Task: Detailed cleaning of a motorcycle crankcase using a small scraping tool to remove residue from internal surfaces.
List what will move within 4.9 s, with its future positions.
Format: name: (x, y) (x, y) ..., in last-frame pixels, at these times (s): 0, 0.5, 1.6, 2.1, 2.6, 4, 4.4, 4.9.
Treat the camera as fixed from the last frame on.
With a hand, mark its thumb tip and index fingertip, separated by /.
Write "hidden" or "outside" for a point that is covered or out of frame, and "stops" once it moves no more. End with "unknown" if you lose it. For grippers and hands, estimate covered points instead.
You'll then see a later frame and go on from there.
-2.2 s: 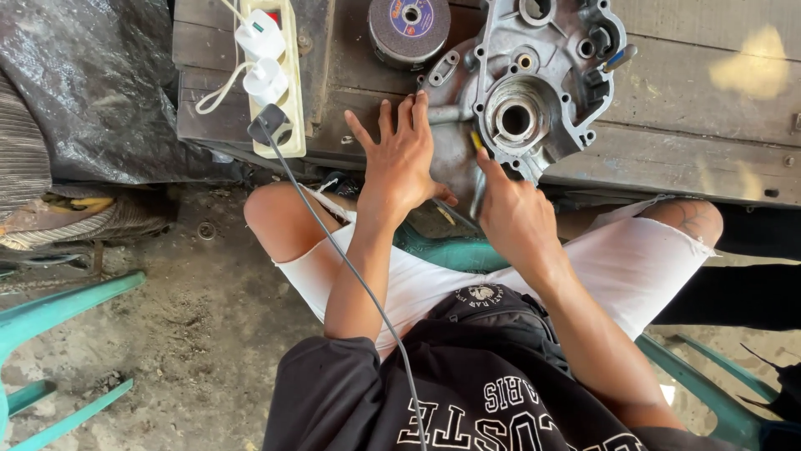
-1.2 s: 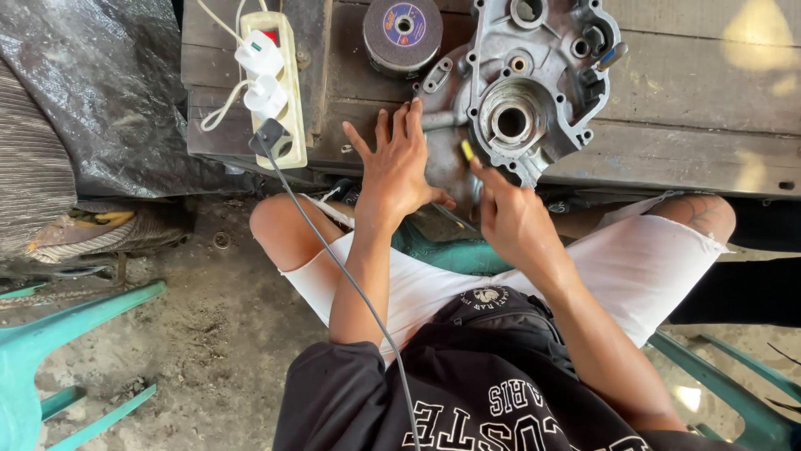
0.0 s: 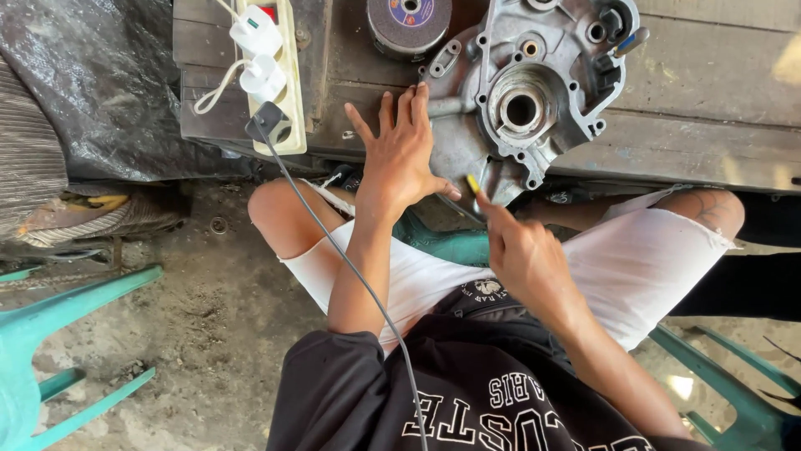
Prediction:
small yellow-handled scraping brush: (474, 187) (472, 187) (470, 128) (473, 125) (466, 132) (463, 131) (462, 129) (462, 138)
right hand: (496, 235)/(478, 205) (498, 235)/(479, 198) (492, 177)/(477, 140) (492, 175)/(479, 137) (491, 177)/(473, 149) (489, 173)/(471, 154) (493, 169)/(473, 153) (490, 180)/(470, 149)

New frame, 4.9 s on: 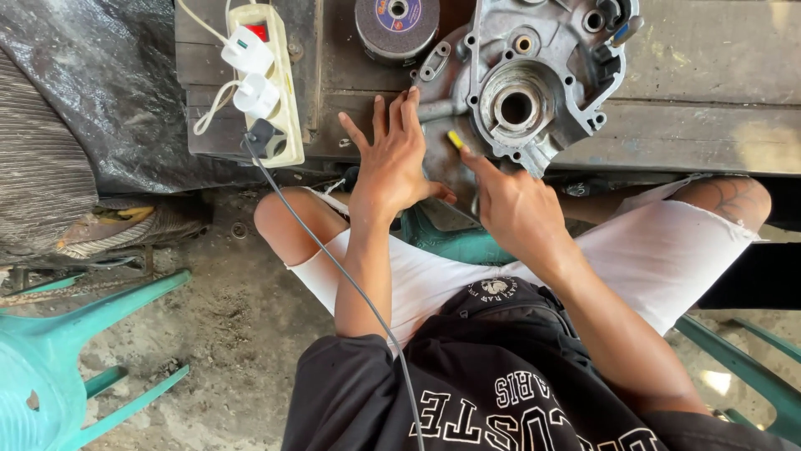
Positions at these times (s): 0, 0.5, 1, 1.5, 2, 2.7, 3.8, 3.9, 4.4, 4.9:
small yellow-handled scraping brush: (457, 142) (458, 166) (469, 181) (485, 178) (474, 165) (467, 147) (463, 156) (459, 134) (459, 144) (465, 158)
left hand: (456, 202)/(410, 92) (456, 201)/(410, 92) (456, 202)/(411, 89) (461, 207)/(419, 88) (462, 211)/(426, 90) (462, 211)/(429, 96) stops
right hand: (486, 182)/(466, 151) (490, 208)/(469, 173) (503, 228)/(477, 190) (515, 231)/(493, 191) (505, 216)/(486, 187) (496, 196)/(473, 165) (492, 203)/(468, 173) (489, 178)/(467, 151) (487, 191)/(465, 163) (492, 208)/(471, 182)

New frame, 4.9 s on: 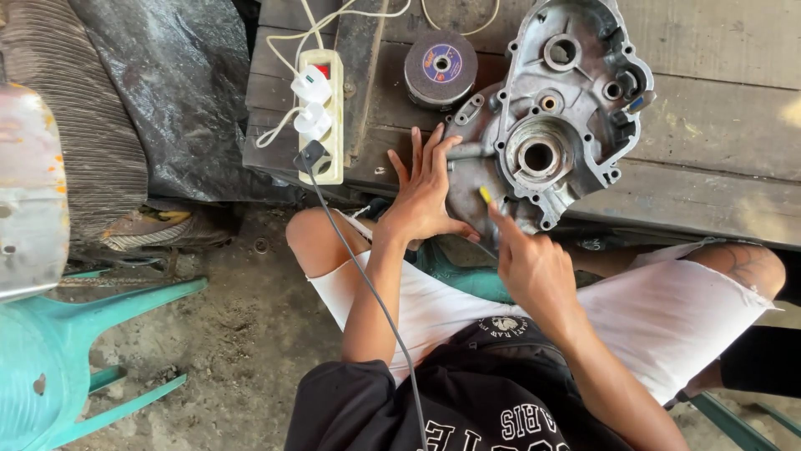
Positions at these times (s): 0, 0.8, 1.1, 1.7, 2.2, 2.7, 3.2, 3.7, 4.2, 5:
small yellow-handled scraping brush: (487, 197) (480, 178) (487, 217) (496, 198) (494, 185) (486, 181) (492, 202) (495, 206) (495, 196) (470, 177)
right hand: (508, 244)/(491, 219) (505, 223)/(485, 194) (512, 263)/(494, 233) (517, 246)/(501, 216) (514, 232)/(496, 199) (507, 228)/(488, 194) (511, 247)/(495, 220) (517, 253)/(500, 223) (517, 244)/(500, 211) (496, 218)/(479, 196)

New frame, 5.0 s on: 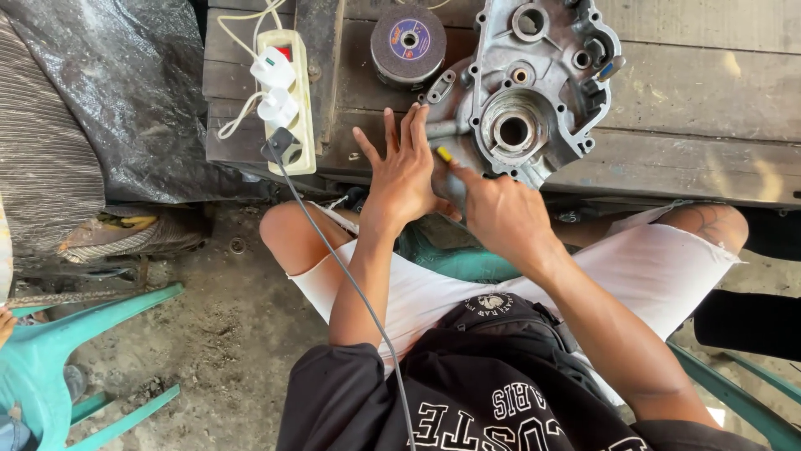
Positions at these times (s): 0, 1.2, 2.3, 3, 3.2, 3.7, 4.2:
small yellow-handled scraping brush: (446, 157) (440, 149) (469, 120) (466, 115) (471, 84) (475, 98) (469, 125)
right hand: (475, 196)/(456, 175) (471, 178)/(453, 172) (483, 173)/(471, 133) (478, 170)/(467, 130) (486, 133)/(474, 98) (488, 150)/(474, 114) (492, 170)/(474, 143)

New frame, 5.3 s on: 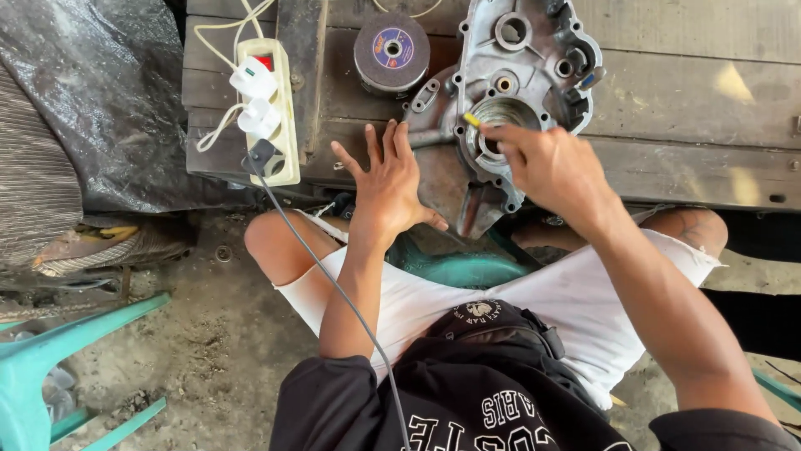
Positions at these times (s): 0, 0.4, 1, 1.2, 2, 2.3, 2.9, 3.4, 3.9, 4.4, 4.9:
small yellow-handled scraping brush: (474, 121) (472, 134) (486, 171) (504, 183) (459, 111) (480, 99) (504, 99) (558, 140) (552, 136) (544, 111) (545, 114)
right hand: (507, 150)/(491, 142) (514, 153)/(492, 148) (527, 219)/(508, 186) (533, 221)/(522, 200) (492, 159)/(465, 127) (509, 134)/(489, 108) (545, 126)/(521, 115) (592, 174)/(566, 149) (577, 174)/(560, 144) (572, 141)/(551, 120) (572, 152)/(549, 126)

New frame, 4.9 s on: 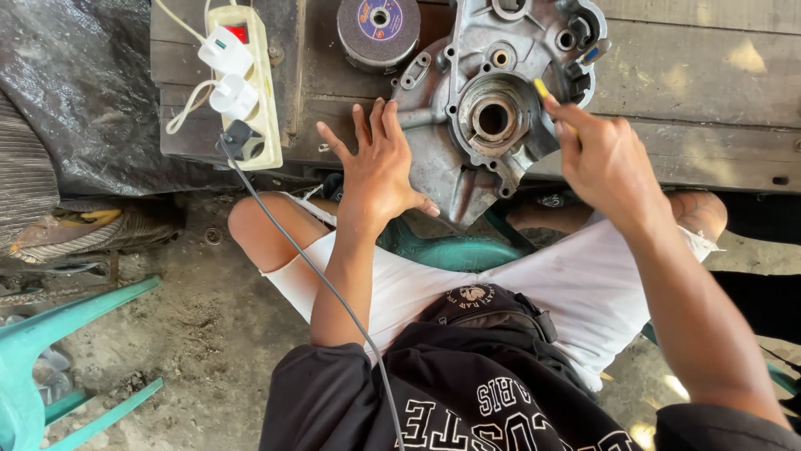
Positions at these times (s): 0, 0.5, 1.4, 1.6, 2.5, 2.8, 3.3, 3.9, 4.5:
small yellow-handled scraping brush: (543, 91) (548, 105) (548, 114) (541, 78) (544, 96) (549, 121) (549, 111) (535, 63) (506, 183)
right hand: (571, 133)/(548, 105) (570, 151)/(549, 127) (566, 160)/(548, 132) (557, 120)/(542, 100) (557, 138)/(539, 114) (564, 164)/(550, 138) (563, 155)/(547, 128) (556, 98)/(540, 74) (536, 223)/(516, 196)

